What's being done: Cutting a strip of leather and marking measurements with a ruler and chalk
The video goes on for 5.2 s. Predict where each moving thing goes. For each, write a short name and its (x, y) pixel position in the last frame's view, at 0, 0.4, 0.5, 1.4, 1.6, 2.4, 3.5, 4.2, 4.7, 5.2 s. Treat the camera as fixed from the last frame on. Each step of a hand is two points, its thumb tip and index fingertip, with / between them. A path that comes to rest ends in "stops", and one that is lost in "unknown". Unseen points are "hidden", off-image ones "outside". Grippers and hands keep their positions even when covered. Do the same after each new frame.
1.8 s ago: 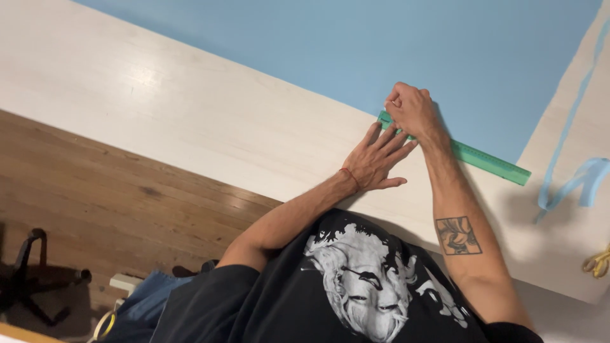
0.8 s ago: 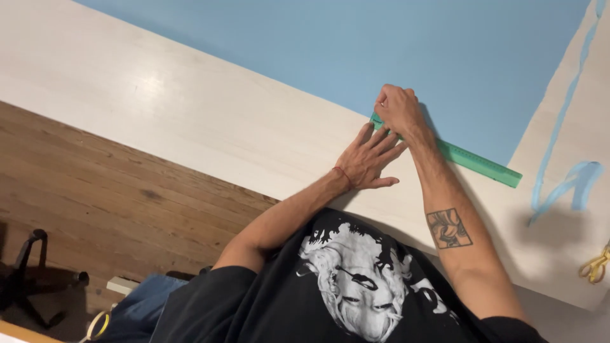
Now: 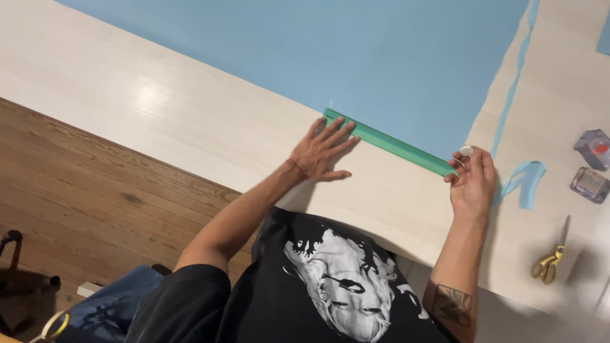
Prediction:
green plastic ruler: (391, 144) (395, 144) (391, 144) (264, 85) (265, 87) (267, 83) (271, 85) (268, 84) (251, 82) (256, 84)
white tailor's chalk: (466, 151) (491, 177) (486, 177) (322, 136) (320, 134) (321, 132) (324, 133) (222, 58) (208, 54) (216, 55)
left hand: (353, 175)/(359, 137) (352, 172)/(358, 136) (350, 171)/(356, 134) (226, 114)/(230, 79) (226, 113)/(230, 79) (228, 112)/(230, 77) (229, 114)/(232, 76) (220, 119)/(229, 83) (208, 118)/(219, 85) (215, 123)/(227, 87)
right hand: (479, 149)/(472, 147) (492, 180)/(497, 172) (487, 180)/(491, 174) (316, 133)/(322, 135) (315, 131)/(321, 133) (317, 130)/(322, 132) (321, 130)/(325, 132) (222, 61)/(228, 57) (206, 55)/(211, 49) (215, 57)/(218, 53)

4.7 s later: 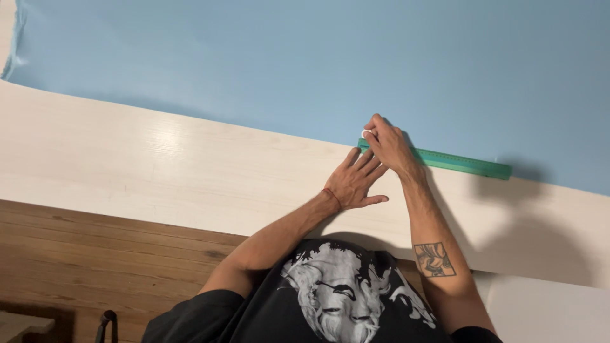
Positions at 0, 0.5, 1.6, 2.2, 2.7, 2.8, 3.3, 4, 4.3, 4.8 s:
green plastic ruler: (435, 159) (433, 157) (435, 160) (430, 158) (434, 160) (434, 158) (403, 153) (303, 134) stops
white tailor's chalk: (367, 133) (366, 130) (366, 134) (416, 130) (464, 190) (484, 189) (474, 180) (379, 166) (369, 167) (366, 165)
left hand: (390, 199)/(389, 163) (389, 199)/(390, 161) (389, 200)/(392, 161) (391, 200)/(394, 160) (393, 196)/(391, 159) (392, 196)/(389, 158) (363, 191)/(360, 154) (275, 165)/(262, 133) (275, 163)/(260, 131) (274, 162)/(256, 131)
right hand: (365, 136)/(368, 128) (366, 132)/(368, 127) (365, 131)/(367, 126) (420, 131)/(419, 124) (466, 189)/(467, 186) (484, 187)/(488, 183) (475, 179)/(480, 172) (376, 165)/(378, 163) (365, 167)/(368, 166) (364, 166)/(367, 165)

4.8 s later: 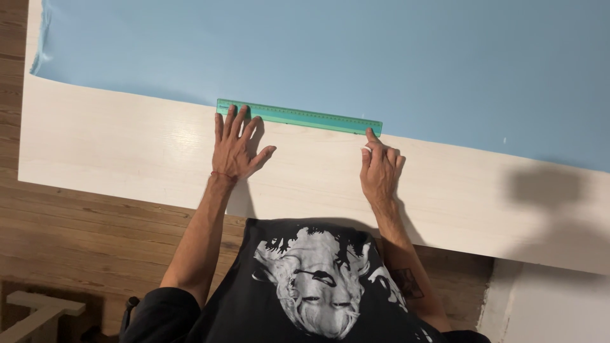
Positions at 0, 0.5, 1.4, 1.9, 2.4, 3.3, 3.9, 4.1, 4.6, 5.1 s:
green plastic ruler: (299, 117) (300, 116) (297, 119) (287, 120) stops
white tailor's chalk: (366, 149) (366, 149) (343, 135) (228, 98) (230, 100) (234, 99) (236, 101) (234, 100) (231, 98) (325, 138)
left hand: (276, 148)/(259, 118) (274, 148)/(258, 117) (265, 155)/(257, 119) (259, 159)/(253, 124) (260, 159)/(256, 123) (261, 159)/(257, 124) (262, 160)/(257, 123) (262, 159)/(257, 124) stops
right hand: (363, 149)/(367, 149) (362, 149)/(367, 150) (341, 137)/(343, 133) (227, 100)/(228, 93) (230, 103)/(232, 96) (232, 99)/(236, 94) (234, 98)/(238, 95) (233, 97)/(237, 94) (227, 93)/(231, 89) (324, 138)/(326, 135)

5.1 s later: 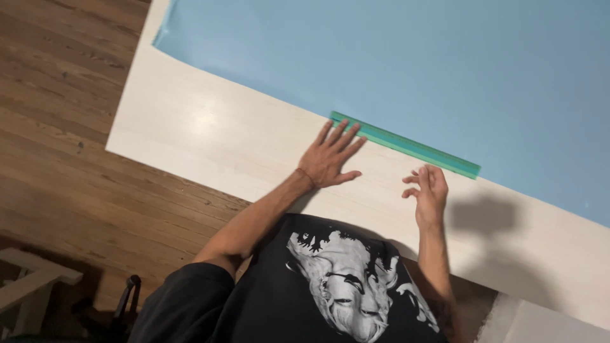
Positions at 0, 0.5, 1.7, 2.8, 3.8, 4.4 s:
green plastic ruler: (405, 146) (403, 145) (266, 95) (270, 96) (266, 95) (259, 94)
white tailor's chalk: (425, 169) (469, 186) (343, 138) (345, 139) (309, 109) (205, 61)
left hand: (364, 174)/(367, 138) (362, 173)/(365, 138) (224, 99)/(215, 82) (228, 105)/(218, 81) (228, 110)/(218, 83) (225, 117)/(219, 87)
right hand: (425, 169)/(425, 166) (469, 187)/(467, 184) (342, 138)/(342, 137) (345, 140)/(343, 140) (312, 110)/(319, 104) (202, 66)/(204, 58)

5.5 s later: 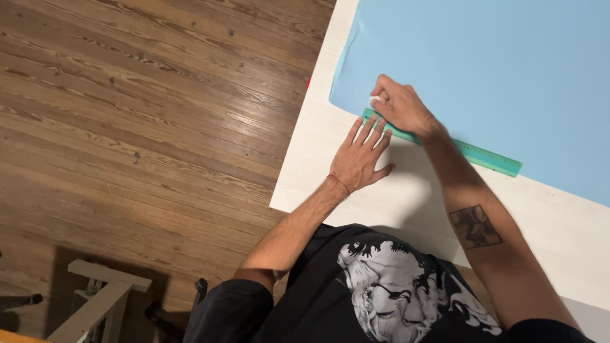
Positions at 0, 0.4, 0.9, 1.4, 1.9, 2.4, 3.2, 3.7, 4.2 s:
green plastic ruler: (448, 145) (441, 144) (442, 142) (442, 142) (444, 142) (444, 140) (445, 140) (460, 177) (588, 280)
white tailor's chalk: (375, 100) (376, 97) (375, 99) (375, 96) (374, 99) (446, 85) (516, 180) (535, 216) outside
left hand: (396, 165)/(391, 132) (395, 165)/(392, 131) (395, 166)/(391, 130) (395, 165)/(393, 130) (396, 165)/(392, 130) (398, 163)/(391, 126) (386, 149)/(376, 123) (398, 160)/(393, 145) (566, 236)/(566, 219)
right hand: (375, 107)/(375, 98) (375, 103)/(375, 95) (375, 102)/(375, 95) (375, 99)/(378, 92) (373, 98)/(376, 92) (447, 85)/(453, 86) (521, 180)/(520, 176) (542, 217)/(537, 216) outside

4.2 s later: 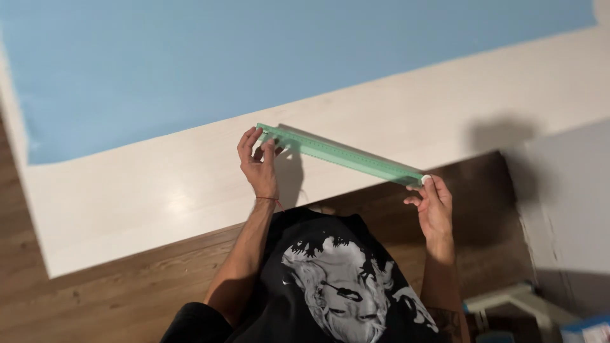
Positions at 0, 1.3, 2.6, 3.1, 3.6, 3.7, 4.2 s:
green plastic ruler: (340, 155) (484, 17) outside outside outside stops
white tailor's chalk: (426, 179) (509, 74) (515, 62) (547, 49) (541, 52) (541, 53) (569, 9)
left hand: (270, 139)/(260, 128) (482, 34)/(477, 5) outside outside stops
right hand: (428, 177)/(424, 176) (514, 72)/(506, 74) (519, 62)/(516, 64) (551, 47)/(542, 53) (543, 52)/(541, 55) (544, 52)/(541, 55) (572, 7)/(566, 11)

